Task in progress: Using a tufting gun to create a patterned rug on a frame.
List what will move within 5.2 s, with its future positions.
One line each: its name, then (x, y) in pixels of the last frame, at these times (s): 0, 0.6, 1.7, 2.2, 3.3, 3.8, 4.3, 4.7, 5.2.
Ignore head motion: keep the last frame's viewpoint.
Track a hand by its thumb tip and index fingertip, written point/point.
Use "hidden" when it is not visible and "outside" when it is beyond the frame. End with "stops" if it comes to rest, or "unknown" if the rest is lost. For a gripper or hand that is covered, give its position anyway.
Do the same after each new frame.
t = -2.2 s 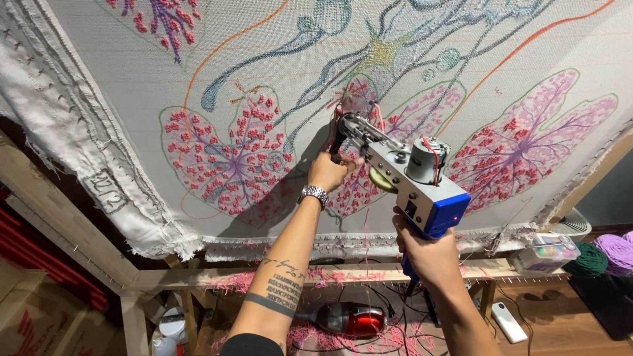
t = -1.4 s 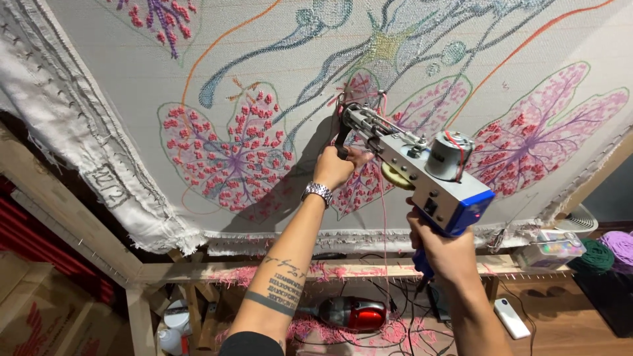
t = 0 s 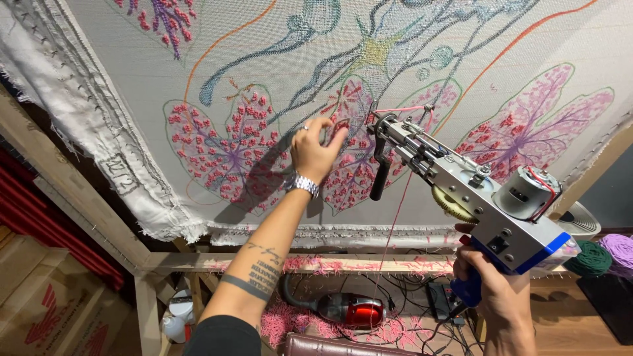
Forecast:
silver and blue tufting gun: (477, 205) (485, 205) (460, 199) (457, 194) (430, 167) (403, 161) (416, 160) (461, 173) (444, 174)
left hand: (343, 132)/(332, 130) (325, 120)/(321, 122) (386, 177)/(389, 173) (396, 179)/(400, 184) (378, 154)/(379, 162) (363, 144)/(367, 146) (372, 145)/(373, 146) (388, 163)/(397, 165) (382, 179)/(386, 180)
right hand: (467, 251)/(469, 234) (472, 252)/(467, 235) (461, 252)/(456, 236) (460, 247)/(459, 236) (426, 215)/(421, 201) (395, 198)/(394, 193) (412, 202)/(411, 191) (460, 223)/(460, 215) (448, 227)/(440, 209)

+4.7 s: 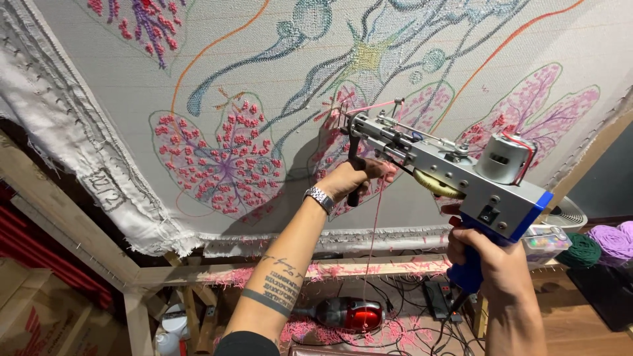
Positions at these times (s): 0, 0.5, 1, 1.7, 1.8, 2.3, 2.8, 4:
silver and blue tufting gun: (457, 180) (440, 180) (429, 171) (403, 168) (401, 166) (406, 158) (448, 172) (449, 181)
left hand: (383, 170)/(391, 172) (377, 186)/(381, 187) (377, 175)/(380, 174) (367, 156)/(367, 164) (367, 153)/(367, 161) (369, 149)/(370, 151) (378, 170)/(383, 168) (386, 185)/(390, 188)
right hand: (459, 232)/(459, 223) (447, 236)/(438, 218) (430, 223)/(423, 209) (396, 211)/(395, 202) (394, 208)/(393, 201) (403, 201)/(401, 193) (454, 223)/(453, 213) (455, 235)/(447, 220)

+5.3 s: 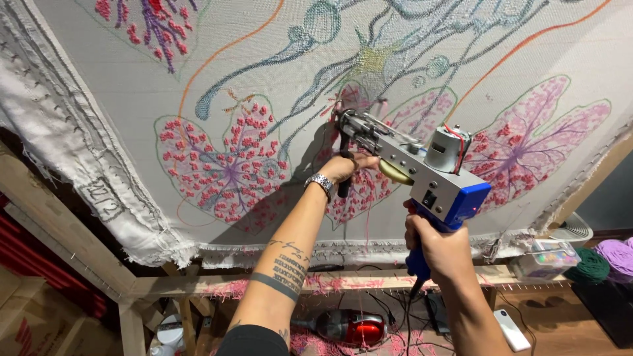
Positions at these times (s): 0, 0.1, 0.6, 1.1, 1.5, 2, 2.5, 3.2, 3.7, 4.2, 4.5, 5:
silver and blue tufting gun: (415, 170) (416, 169) (445, 178) (491, 196) (478, 198) (466, 195) (446, 183) (418, 171) (425, 167) (476, 187) (485, 194) (461, 189)
left hand: (374, 158)/(375, 161) (378, 158)/(379, 163) (387, 169)/(391, 167) (411, 191)/(413, 195) (397, 201)/(402, 200) (398, 186)/(405, 192) (389, 173)/(395, 181) (375, 157)/(378, 163) (375, 152)/(379, 158) (401, 180)/(411, 182) (402, 188)/(405, 192) (401, 189)/(403, 187)
right hand: (410, 216)/(408, 207) (413, 215)/(409, 207) (444, 228)/(439, 210) (500, 262)/(492, 244) (484, 259)/(471, 242) (473, 252)/(459, 233) (451, 235)/(447, 218) (412, 215)/(407, 207) (416, 210)/(412, 201) (480, 243)/(479, 235) (486, 254)/(475, 234) (462, 243)/(454, 223)

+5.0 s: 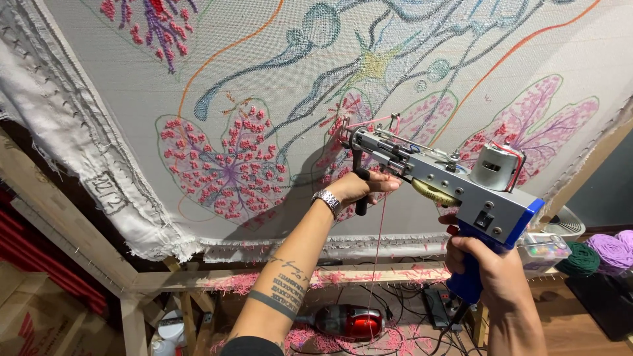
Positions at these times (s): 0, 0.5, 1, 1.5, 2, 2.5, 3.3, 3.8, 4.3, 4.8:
silver and blue tufting gun: (453, 188) (433, 174) (417, 171) (433, 175) (474, 191) (466, 195) (446, 181) (410, 174) (417, 170) (472, 194)
left hand: (396, 187)/(398, 186) (386, 169)/(385, 171) (375, 159)/(377, 163) (385, 167)/(388, 164) (406, 182)/(405, 186) (403, 189)/(407, 188) (395, 179)/(395, 179) (376, 159)/(375, 162) (379, 157)/(383, 157) (408, 183)/(409, 183)
right hand: (453, 240)/(446, 220) (430, 221)/(424, 208) (409, 212)/(407, 204) (427, 221)/(421, 205) (477, 248)/(470, 238) (469, 250)/(466, 242) (444, 231)/(437, 216) (409, 217)/(408, 208) (416, 214)/(412, 204) (479, 249)/(471, 237)

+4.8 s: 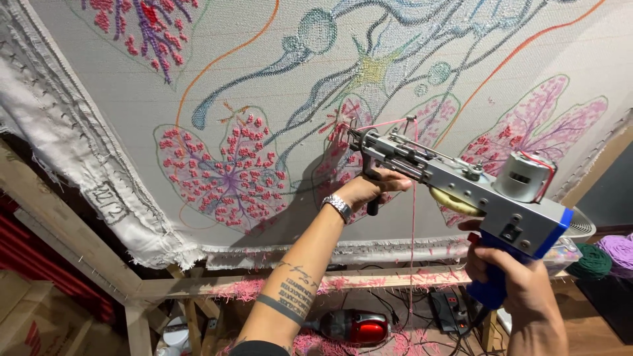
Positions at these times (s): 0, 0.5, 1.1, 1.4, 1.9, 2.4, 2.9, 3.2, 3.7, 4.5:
silver and blue tufting gun: (473, 195) (507, 212) (420, 227) (368, 237) (374, 265) (373, 274) (367, 269) (368, 270) (365, 270) (365, 263)
left hand: (408, 185)/(409, 184) (417, 193)/(422, 190) (353, 235)/(359, 232) (313, 263)/(319, 256) (319, 287)/(313, 275) (320, 290)/(316, 280) (315, 289)/(315, 280) (315, 290)/(318, 283) (313, 288)/(317, 282) (314, 287)/(320, 289)
right hand: (480, 252)/(472, 239) (513, 273)/(495, 248) (453, 271)/(443, 253) (409, 160)/(384, 161) (346, 132)/(357, 139) (345, 154)/(352, 146) (361, 153)/(360, 115) (360, 155)/(362, 125) (334, 154)/(341, 148) (413, 186)/(402, 186)

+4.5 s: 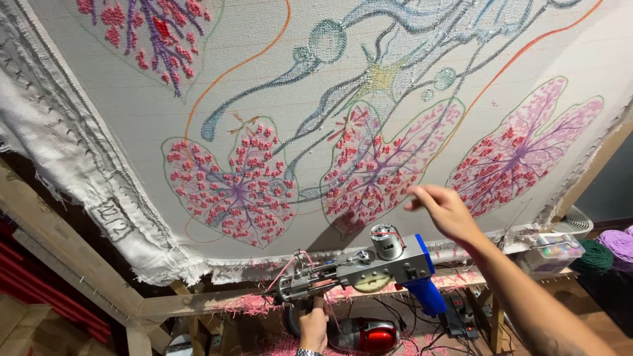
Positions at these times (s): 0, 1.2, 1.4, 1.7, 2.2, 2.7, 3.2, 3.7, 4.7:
silver and blue tufting gun: (370, 270) (506, 238) (509, 228) (500, 213) (504, 200) (515, 191) (502, 194) (504, 209) (467, 190)
left hand: (319, 296)/(326, 298) (408, 257)/(413, 259) (426, 248)/(424, 256) (419, 237)/(427, 237) (413, 227)/(424, 227) (414, 196)/(407, 211) (401, 194)/(394, 207) (403, 200)/(394, 218) (385, 184)/(382, 196)
right hand: (418, 191)/(407, 191) (548, 286)/(515, 276) (552, 279)/(517, 272) (535, 261)/(508, 258) (538, 249)/(514, 247) (532, 246)/(516, 235) (518, 249)/(501, 234) (523, 263)/(509, 254) (477, 239)/(476, 224)

